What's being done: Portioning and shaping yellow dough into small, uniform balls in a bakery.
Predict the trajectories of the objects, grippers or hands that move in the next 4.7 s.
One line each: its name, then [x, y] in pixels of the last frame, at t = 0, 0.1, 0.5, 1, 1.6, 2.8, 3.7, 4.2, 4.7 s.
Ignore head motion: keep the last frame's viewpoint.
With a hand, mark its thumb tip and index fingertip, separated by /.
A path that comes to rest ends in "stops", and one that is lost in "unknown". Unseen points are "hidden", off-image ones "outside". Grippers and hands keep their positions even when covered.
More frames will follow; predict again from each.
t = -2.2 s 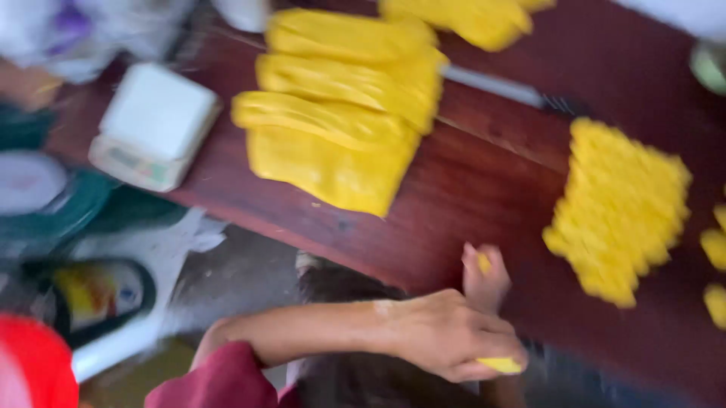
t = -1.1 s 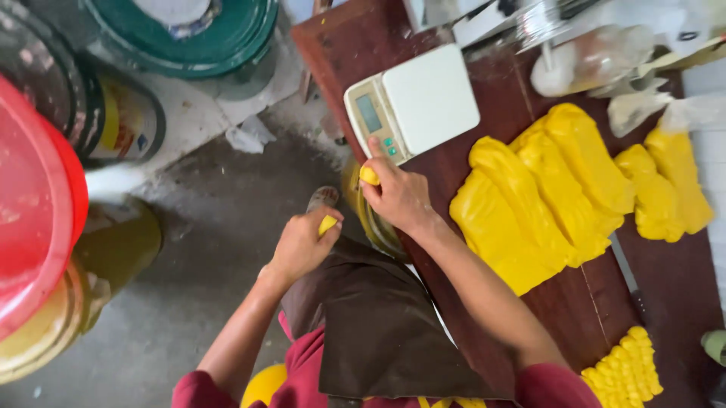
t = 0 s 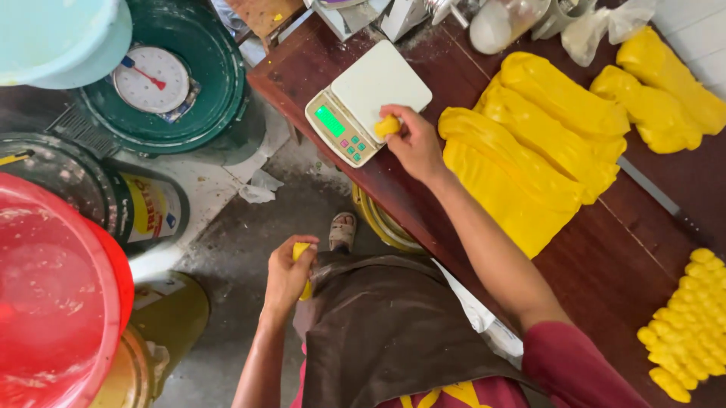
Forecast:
short yellow dough rope: [303, 267] [302, 266] [316, 275] [412, 289] [403, 252] [616, 325] [606, 326] [606, 326] [549, 325]
yellow dough ball: [388, 126] [391, 122] [391, 158] [394, 144] [409, 152] [580, 332] [538, 403] [611, 355] [615, 347]
left hand: [314, 248]/[318, 244] [314, 247]/[318, 243] [326, 252]/[332, 247] [437, 290]/[437, 276] [449, 257]/[452, 222] [593, 343]/[603, 323] [619, 378]/[618, 375] [543, 317]/[535, 308] [498, 306]/[495, 297]
right hand: [389, 136]/[384, 112] [392, 133]/[388, 110] [391, 164]/[390, 149] [404, 152]/[408, 131] [456, 148]/[468, 124] [623, 344]/[626, 336] [572, 389]/[577, 397] [645, 371]/[666, 374] [524, 339]/[542, 328]

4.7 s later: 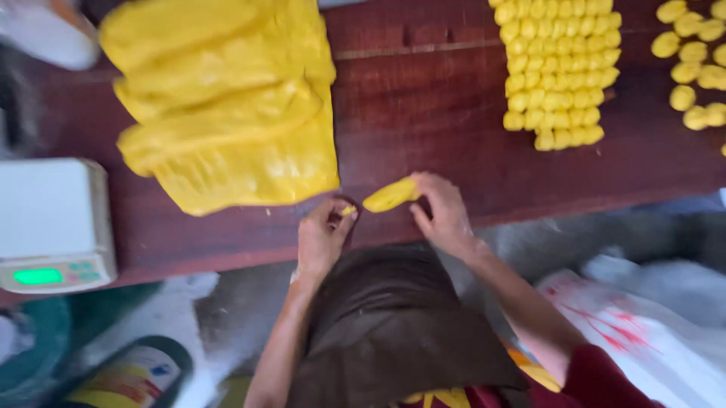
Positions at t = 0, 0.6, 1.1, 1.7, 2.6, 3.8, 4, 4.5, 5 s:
short yellow dough rope: [392, 195] [415, 197] [460, 181] [469, 170] [484, 111] [465, 127] [467, 134] [478, 105] [409, 86]
yellow dough ball: hidden hidden hidden hidden hidden hidden hidden [483, 143] outside
left hand: [360, 209]/[354, 202] [390, 203]/[389, 193] [414, 183]/[411, 152] [441, 189]/[445, 156] [426, 139]/[420, 100] [462, 148]/[458, 123] [461, 158]/[459, 118] [490, 142]/[496, 135] [397, 91]/[398, 92]
right hand: [414, 203]/[416, 181] [456, 198]/[475, 170] [460, 190]/[475, 161] [443, 195]/[463, 157] [436, 139]/[464, 84] [462, 134]/[477, 115] [453, 135]/[466, 122] [481, 110]/[490, 112] outside

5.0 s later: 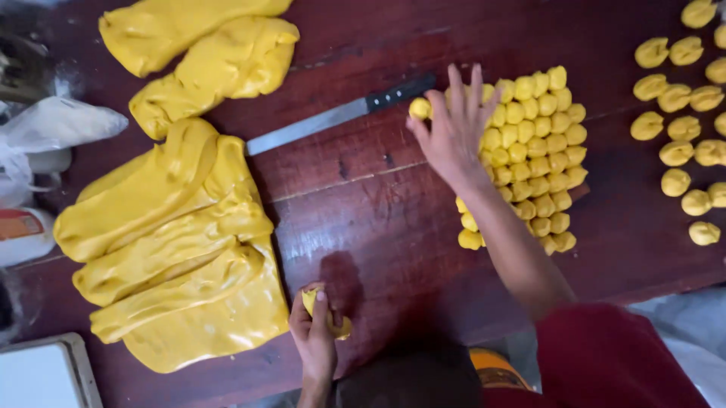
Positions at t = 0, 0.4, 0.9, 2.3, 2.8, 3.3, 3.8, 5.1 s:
short yellow dough rope: [323, 312] [358, 286] [353, 404] [353, 324] [357, 399] [337, 300] [360, 277] [315, 344]
yellow dough ball: hidden hidden outside [424, 129] stops
yellow dough ball: hidden hidden hidden hidden [399, 310] [448, 140] [435, 151] [435, 151]
left hand: [323, 294]/[327, 288] [354, 283]/[351, 236] [359, 404]/[363, 387] [349, 340]/[362, 293] outside [336, 281]/[347, 269] [358, 271]/[370, 235] [324, 335]/[328, 329]
right hand: [410, 128]/[431, 99] [348, 303]/[348, 275] [348, 393]/[362, 391] [341, 332]/[349, 310] [387, 300]/[399, 300] [439, 152]/[453, 132] [354, 287]/[360, 259] [429, 169]/[445, 155]

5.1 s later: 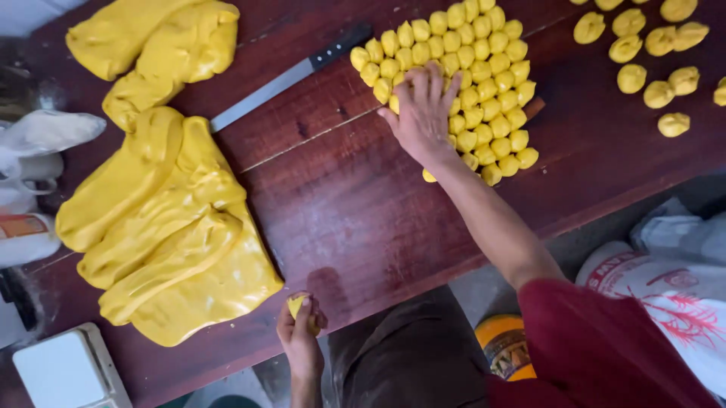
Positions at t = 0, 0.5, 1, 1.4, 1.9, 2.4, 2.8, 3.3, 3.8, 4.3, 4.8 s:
short yellow dough rope: [301, 309] [320, 279] [358, 296] [379, 180] [363, 112] [288, 304] [80, 331] [89, 301] [25, 350] [221, 334] [339, 324]
yellow dough ball: hidden hidden hidden [463, 203] [406, 125] hidden hidden hidden hidden hidden hidden
long yellow dough strip: [170, 266] [170, 266] [170, 266] [170, 266] [170, 266] [170, 266] [155, 285] [141, 261] [95, 320] [311, 319] [372, 301]
left hand: [308, 299]/[312, 294] [309, 291]/[316, 240] [362, 308]/[363, 285] [404, 182]/[399, 172] [382, 128]/[361, 97] [283, 305]/[287, 293] [95, 322]/[73, 323] [101, 292]/[85, 292] [73, 338]/[36, 331] [263, 356]/[268, 345] [331, 331]/[332, 309]
right hand: [386, 112]/[399, 94] [309, 293]/[309, 269] [350, 295]/[353, 284] [441, 199]/[458, 192] [399, 134]/[411, 114] [390, 212]/[394, 201] [218, 235]/[226, 217] [195, 243]/[201, 218] [168, 264]/[160, 253] [413, 292]/[399, 268] [386, 340]/[390, 318]

